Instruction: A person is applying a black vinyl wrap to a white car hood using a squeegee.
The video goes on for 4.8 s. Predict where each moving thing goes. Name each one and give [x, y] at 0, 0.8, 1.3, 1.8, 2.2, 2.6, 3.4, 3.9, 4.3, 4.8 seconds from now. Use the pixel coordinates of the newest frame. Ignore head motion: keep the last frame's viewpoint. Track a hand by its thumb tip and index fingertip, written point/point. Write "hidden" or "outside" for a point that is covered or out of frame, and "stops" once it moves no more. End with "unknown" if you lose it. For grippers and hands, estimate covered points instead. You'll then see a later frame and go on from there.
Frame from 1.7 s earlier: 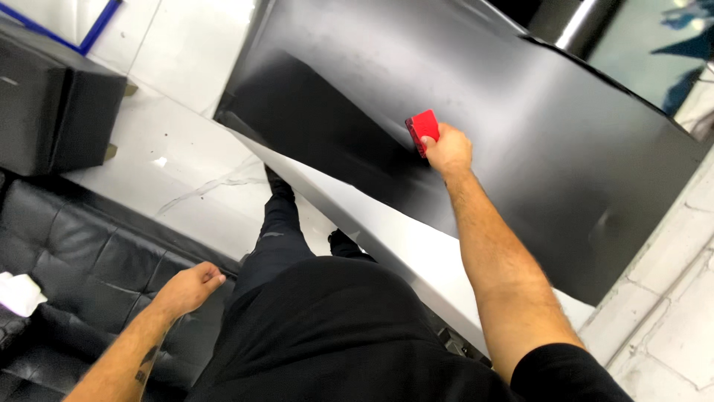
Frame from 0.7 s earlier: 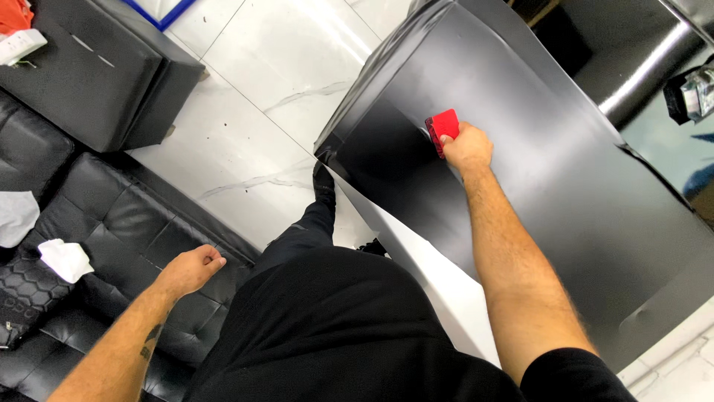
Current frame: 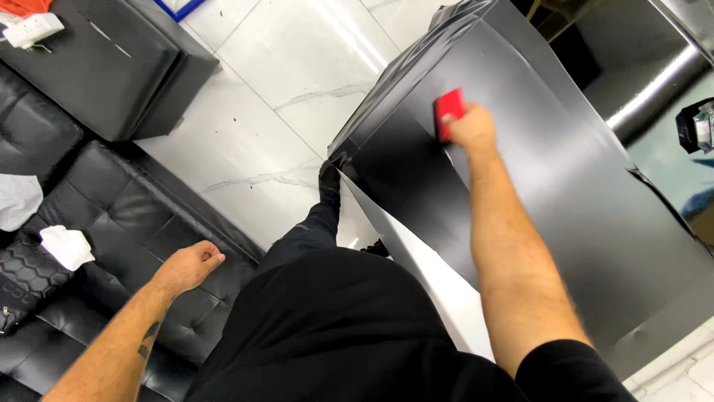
red squeegee: [448, 112] [430, 110] [411, 102] [513, 180] [470, 128] [446, 147] [456, 150] [478, 166] [512, 239] [548, 267]
left hand: [222, 257]/[217, 261] [218, 258]/[215, 261] [214, 259]/[211, 262] [239, 224]/[234, 226] [238, 249]/[233, 251] [228, 316]/[222, 318] [246, 344]/[238, 349] [223, 296]/[214, 296] [244, 222]/[226, 222] [259, 219]/[244, 219]
right hand: [446, 117]/[458, 115] [422, 115]/[433, 117] [405, 101]/[421, 103] [505, 178]/[513, 176] [463, 138]/[478, 126] [449, 161]/[456, 145] [463, 163]/[464, 155] [469, 172]/[463, 176] [511, 233]/[505, 246] [548, 259]/[537, 264]

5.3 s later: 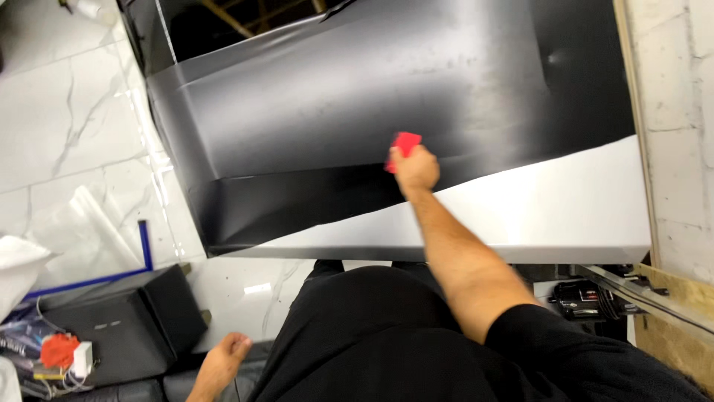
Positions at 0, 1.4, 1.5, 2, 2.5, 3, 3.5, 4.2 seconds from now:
red squeegee: [403, 148] [349, 190] [345, 190] [341, 188] [339, 172] [420, 147] [515, 140] [496, 132]
left hand: [248, 340]/[245, 349] [235, 362]/[235, 370] [233, 362]/[233, 369] [231, 361]/[232, 369] [226, 359]/[226, 365] [229, 335]/[227, 345] [258, 314]/[254, 323] [279, 318]/[274, 326]
right hand: [392, 147]/[408, 157] [351, 196]/[361, 192] [345, 196]/[356, 193] [344, 193]/[355, 192] [339, 174]/[351, 179] [414, 144]/[424, 150] [514, 128]/[520, 140] [491, 125]/[500, 134]

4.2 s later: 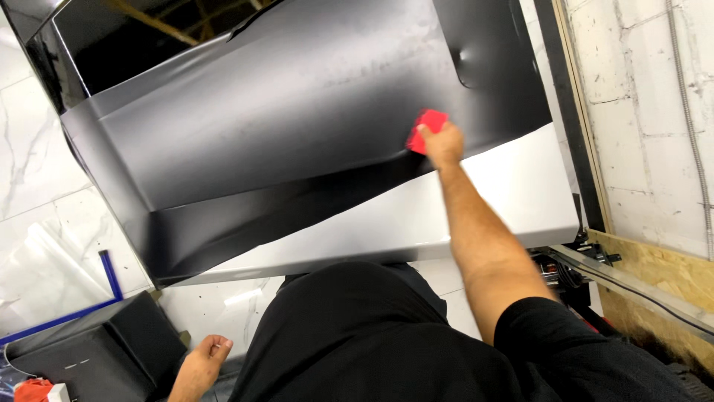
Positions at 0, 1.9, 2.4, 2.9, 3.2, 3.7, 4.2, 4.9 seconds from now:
red squeegee: [426, 130] [568, 68] [563, 86] [554, 57] [529, 92] [513, 86] [586, 73] [545, 74]
right hand: [420, 124]/[431, 131] [563, 64]/[567, 71] [559, 78]/[576, 86] [561, 60]/[556, 52] [549, 96]/[535, 92] [539, 96]/[523, 94] [579, 77]/[588, 64] [549, 80]/[560, 74]

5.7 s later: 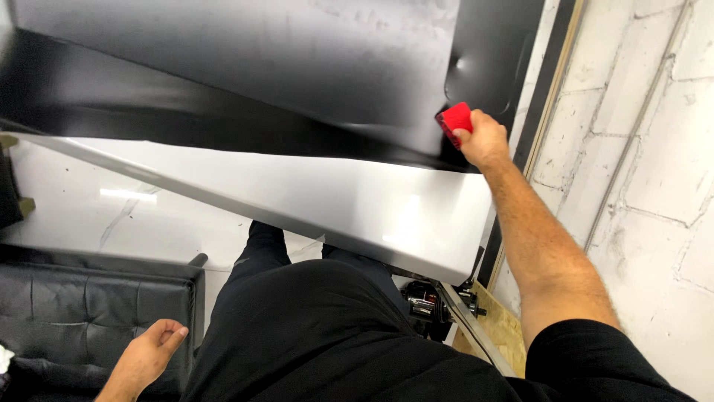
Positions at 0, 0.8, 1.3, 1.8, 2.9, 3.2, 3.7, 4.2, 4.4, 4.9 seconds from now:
red squeegee: [454, 122] [363, 111] [281, 54] [312, 101] [392, 131] [445, 145] [396, 119] [473, 143] [497, 149] [504, 124]
left hand: [183, 329]/[182, 338] [182, 344]/[183, 349] [182, 363]/[183, 370] [194, 359]/[195, 366] [191, 340]/[190, 345] [191, 337]/[190, 342] [188, 338]/[185, 345] [182, 330]/[178, 335] [178, 331]/[173, 337] [183, 325]/[179, 331]
right hand: [456, 129]/[470, 128] [372, 118]/[381, 115] [291, 66]/[290, 43] [324, 99]/[312, 91] [402, 130]/[399, 126] [455, 147]/[452, 140] [412, 124]/[407, 116] [484, 143]/[485, 145] [509, 150]/[510, 151] [520, 129]/[514, 132]

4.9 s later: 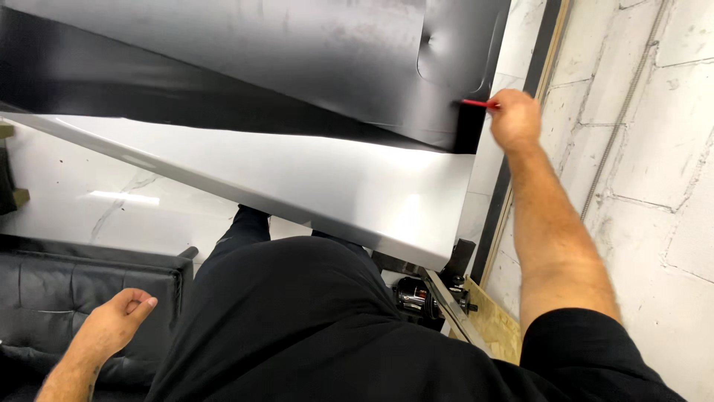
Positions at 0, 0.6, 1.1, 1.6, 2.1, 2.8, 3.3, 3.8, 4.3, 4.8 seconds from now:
red squeegee: [479, 104] [456, 112] [440, 134] [409, 136] [405, 119] [362, 95] [305, 90] [415, 137] [348, 119] [133, 7]
left hand: [153, 299]/[149, 307] [156, 290]/[152, 297] [144, 289]/[142, 296] [141, 292]/[139, 300] [134, 301]/[134, 308] [131, 299]/[133, 303] [90, 303]/[97, 304] [87, 267]/[93, 268] [112, 276]/[119, 275] outside
right hand: [494, 108]/[488, 112] [480, 131]/[465, 124] [459, 143]/[448, 132] [424, 139]/[416, 129] [411, 126]/[410, 123] [364, 104]/[377, 105] [304, 97]/[317, 93] [403, 140]/[416, 136] [337, 124]/[353, 116] [135, 12]/[139, 3]

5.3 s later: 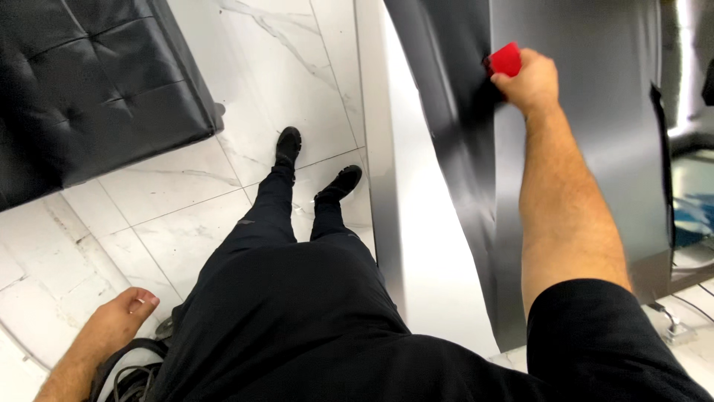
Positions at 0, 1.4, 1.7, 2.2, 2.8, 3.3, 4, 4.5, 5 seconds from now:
red squeegee: [504, 61] [283, 221] [212, 251] [207, 245] [201, 250] [202, 243] stops
left hand: [156, 297]/[152, 305] [278, 220]/[272, 226] [208, 249]/[202, 254] [202, 246]/[196, 248] [197, 249]/[190, 250] [196, 242]/[191, 241] stops
right hand: [495, 77]/[509, 67] [491, 120]/[490, 118] [496, 126]/[497, 130] [492, 189]/[494, 193] [494, 244]/[496, 249] [506, 284]/[507, 286] [493, 258]/[494, 268] [490, 241]/[492, 248] [491, 224]/[494, 232]

